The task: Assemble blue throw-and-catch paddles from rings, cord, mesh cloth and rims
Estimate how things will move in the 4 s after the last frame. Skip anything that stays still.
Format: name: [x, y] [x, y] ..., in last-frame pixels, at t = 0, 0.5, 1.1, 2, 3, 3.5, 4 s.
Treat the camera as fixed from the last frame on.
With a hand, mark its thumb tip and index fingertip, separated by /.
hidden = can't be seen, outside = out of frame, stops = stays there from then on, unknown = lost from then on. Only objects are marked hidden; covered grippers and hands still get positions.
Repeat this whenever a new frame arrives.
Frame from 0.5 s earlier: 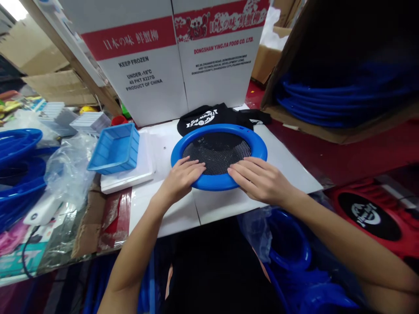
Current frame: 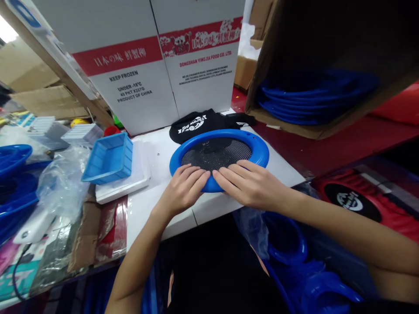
blue ring paddle with black mesh: [219, 159] [202, 194] [198, 197] [194, 194] [221, 220] [211, 209] [191, 199]
left hand: [208, 189]/[213, 174] [162, 218]/[165, 202] [155, 216]/[153, 194] [171, 214]/[169, 197] [185, 268]/[190, 231] [188, 235]/[190, 211] [140, 207]/[134, 182]
right hand: [222, 183]/[214, 174] [241, 208]/[225, 190] [234, 212]/[217, 188] [215, 214]/[199, 191] [261, 245]/[240, 214] [235, 236]/[224, 213] [249, 210]/[237, 192]

